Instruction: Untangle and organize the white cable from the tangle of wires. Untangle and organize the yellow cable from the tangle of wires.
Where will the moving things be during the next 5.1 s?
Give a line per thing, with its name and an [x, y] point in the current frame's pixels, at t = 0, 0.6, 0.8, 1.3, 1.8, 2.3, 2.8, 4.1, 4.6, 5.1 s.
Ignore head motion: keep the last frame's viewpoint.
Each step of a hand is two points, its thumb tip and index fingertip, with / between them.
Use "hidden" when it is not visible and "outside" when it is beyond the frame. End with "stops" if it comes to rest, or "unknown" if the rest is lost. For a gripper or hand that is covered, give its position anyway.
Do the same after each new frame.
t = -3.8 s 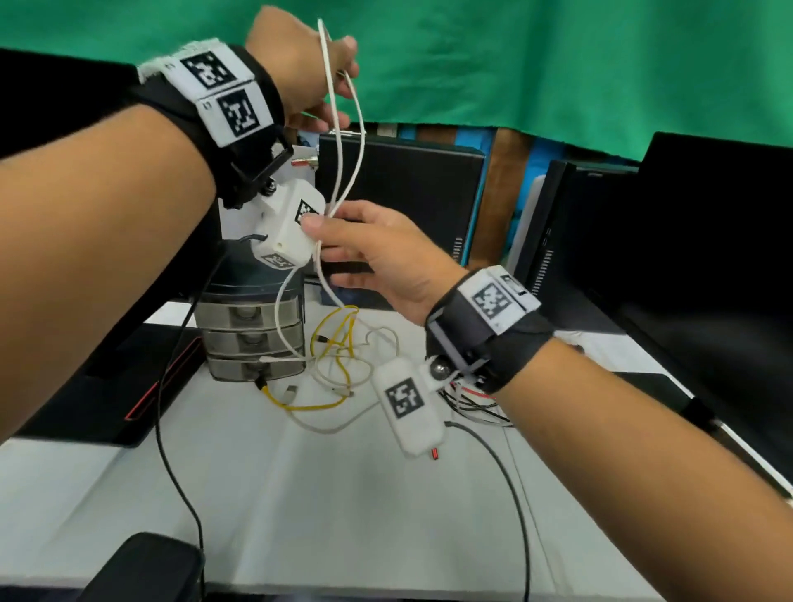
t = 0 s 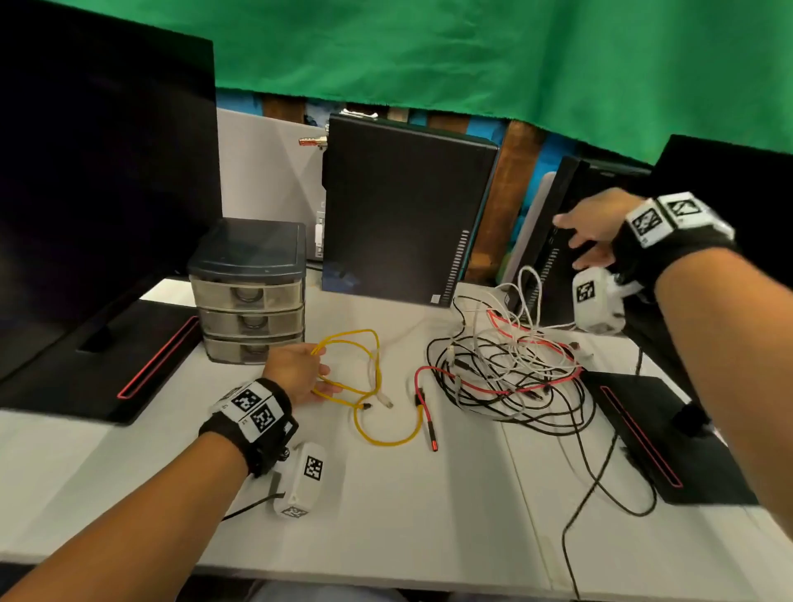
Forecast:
white cable: [508, 341] [506, 333] [509, 330] [503, 323] [601, 363] stops
yellow cable: [362, 385] [361, 372] [366, 366] [386, 379] [453, 370] [457, 319] [472, 319] [506, 361] [513, 396] [551, 452]
left hand: [309, 364]/[327, 354] [322, 352]/[338, 344] [320, 359]/[335, 353] [335, 329]/[348, 331] [382, 259]/[375, 287] [429, 370]/[423, 376] [409, 302]/[422, 334] [464, 302]/[475, 334] [441, 289]/[471, 315] [461, 348]/[481, 369]
right hand: [558, 213]/[566, 218] [385, 362]/[394, 356] [398, 312]/[407, 330] [555, 245]/[545, 253] [430, 321]/[430, 339] [505, 236]/[484, 233] [534, 207]/[513, 199] [502, 369]/[489, 367] [432, 472]/[411, 469] [519, 409]/[504, 430]

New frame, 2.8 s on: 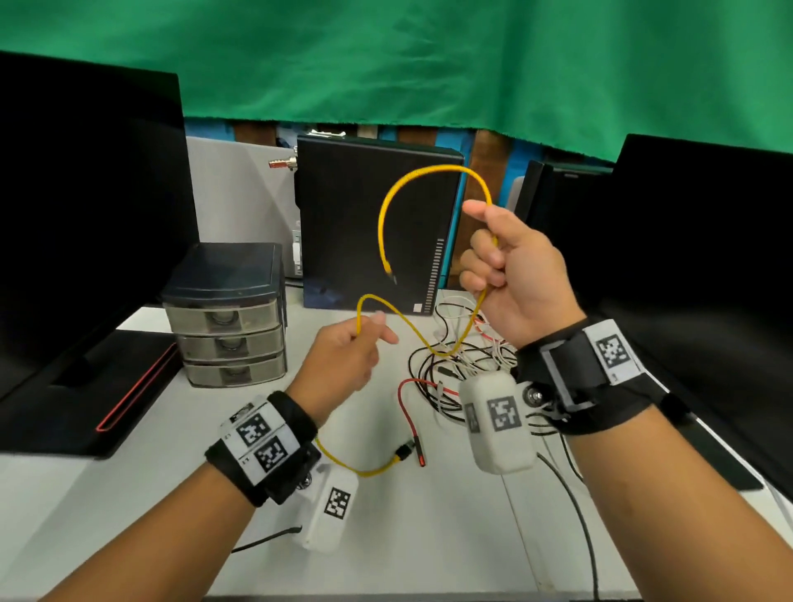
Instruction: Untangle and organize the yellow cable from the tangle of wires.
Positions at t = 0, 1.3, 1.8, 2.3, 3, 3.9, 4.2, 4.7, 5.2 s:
yellow cable: [421, 329] [439, 367] [428, 397] [464, 444] [448, 421] [410, 403] [468, 397] [429, 300] [377, 316]
left hand: [379, 314]/[395, 345] [424, 311]/[436, 342] [406, 300]/[437, 323] [431, 356]/[452, 376] [454, 371]/[470, 404] [406, 319]/[423, 364] [466, 390]/[471, 426] [362, 303]/[363, 344] [350, 303]/[342, 346]
right hand: [489, 214]/[468, 208] [477, 373]/[465, 372] [411, 482]/[392, 480] [480, 413]/[467, 435] [456, 443]/[439, 455] [426, 462]/[425, 482] [522, 356]/[508, 361] [572, 366]/[549, 328] [570, 363]/[546, 343]

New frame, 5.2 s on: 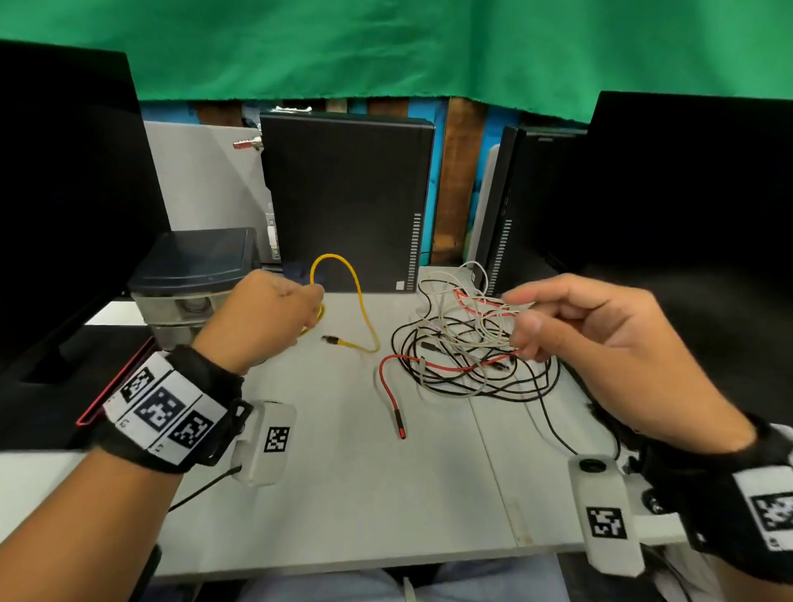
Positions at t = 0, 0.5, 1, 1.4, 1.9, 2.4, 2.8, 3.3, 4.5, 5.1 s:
yellow cable: [344, 292] [395, 308] [402, 340] [393, 289] [430, 362] [414, 357] [417, 365] [422, 366] [405, 344] [308, 376]
left hand: [316, 281]/[309, 324] [377, 247]/[419, 301] [393, 305]/[387, 362] [372, 258]/[431, 285] [426, 326]/[442, 402] [411, 300]/[420, 356] [411, 306]/[403, 364] [417, 317]/[409, 368] [392, 311]/[390, 346] [313, 303]/[308, 316]
right hand: [525, 322]/[504, 305] [425, 362]/[397, 361] [453, 352]/[425, 370] [426, 386]/[406, 389] [477, 331]/[455, 334] [452, 356]/[424, 361] [463, 350]/[436, 351] [439, 368]/[419, 366] [424, 353]/[434, 333] [340, 386]/[340, 379]

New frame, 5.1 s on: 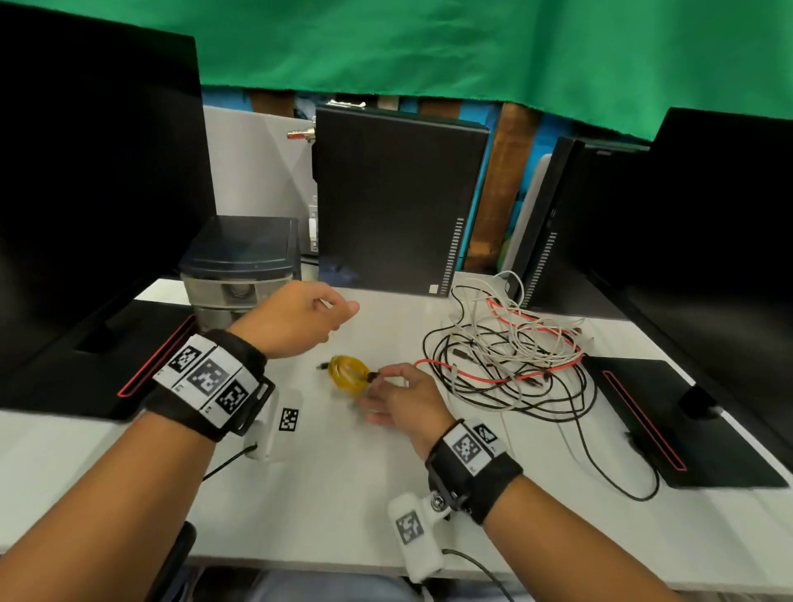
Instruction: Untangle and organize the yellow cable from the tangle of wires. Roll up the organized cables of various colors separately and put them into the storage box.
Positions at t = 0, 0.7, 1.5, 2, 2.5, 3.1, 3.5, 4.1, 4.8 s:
yellow cable: [348, 372] [346, 341] stops
red cable: [508, 376] [508, 376] [483, 376] [458, 363] [427, 342] [509, 188] [520, 161] [511, 160] [363, 285]
left hand: [360, 300]/[352, 312] [430, 386]/[395, 403] [463, 341]/[455, 384] [468, 329]/[475, 345] [409, 323]/[403, 341] [419, 280]/[417, 323] [437, 310]/[425, 352] [453, 335]/[438, 373] [330, 204]/[369, 202]
right hand: [374, 385]/[375, 378] [477, 414]/[469, 413] [469, 380]/[455, 361] [449, 409]/[444, 414] [480, 350]/[473, 346] [544, 149]/[537, 147] [579, 63]/[572, 52] [580, 65]/[594, 15] [396, 339]/[377, 342]

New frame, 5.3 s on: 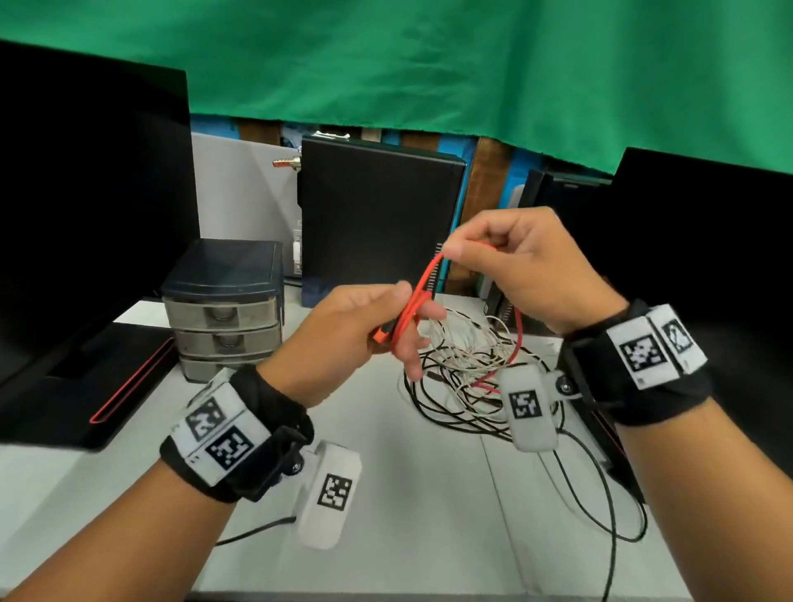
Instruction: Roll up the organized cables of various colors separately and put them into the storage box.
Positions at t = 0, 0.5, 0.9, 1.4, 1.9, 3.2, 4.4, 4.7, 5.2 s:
red cable: [415, 304] [356, 284] [363, 259] [407, 314] [359, 300] [414, 333] [383, 331] [379, 318] [369, 376]
left hand: [405, 285]/[443, 316] [353, 254]/[389, 281] [340, 225]/[391, 234] [400, 286]/[419, 341] [357, 259]/[378, 297] [412, 272]/[402, 341] [385, 291]/[368, 327] [364, 272]/[370, 315] [339, 318]/[325, 346]
right hand: [446, 243]/[442, 251] [373, 347]/[372, 372] [422, 299]/[410, 311] [442, 270]/[438, 284] [372, 418]/[363, 432] [444, 324]/[426, 313] [387, 342]/[408, 286] [388, 334]/[380, 315] [387, 384]/[388, 380]

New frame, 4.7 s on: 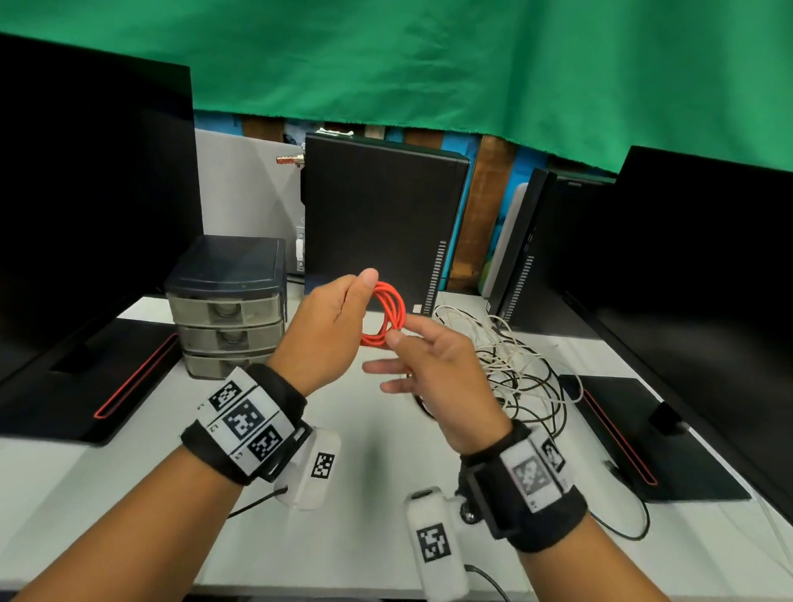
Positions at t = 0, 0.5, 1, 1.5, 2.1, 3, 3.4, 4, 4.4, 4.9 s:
red cable: [383, 314] [371, 372] [367, 362] [367, 362] [367, 362] [367, 362] [367, 362] [367, 362] [367, 362] hidden
black cable: [535, 410] [535, 410] [535, 410] [543, 418] [581, 474] [597, 354] [574, 440] [534, 401] [628, 414] [548, 409]
left hand: [368, 267]/[374, 310] [343, 313]/[329, 341] [357, 337]/[350, 349] [447, 435]/[443, 444] [514, 465]/[507, 457] [448, 286]/[459, 332] [448, 332]/[460, 371] [441, 312]/[471, 335] [496, 372]/[533, 410] [443, 363]/[438, 414]
right hand: [392, 329]/[384, 311] [390, 380]/[391, 376] [406, 399]/[402, 399] [554, 409]/[552, 418] [490, 431]/[501, 445] [499, 382]/[479, 379] [453, 449]/[430, 459] [422, 464]/[393, 459] [534, 373]/[511, 377] [487, 410]/[463, 419]

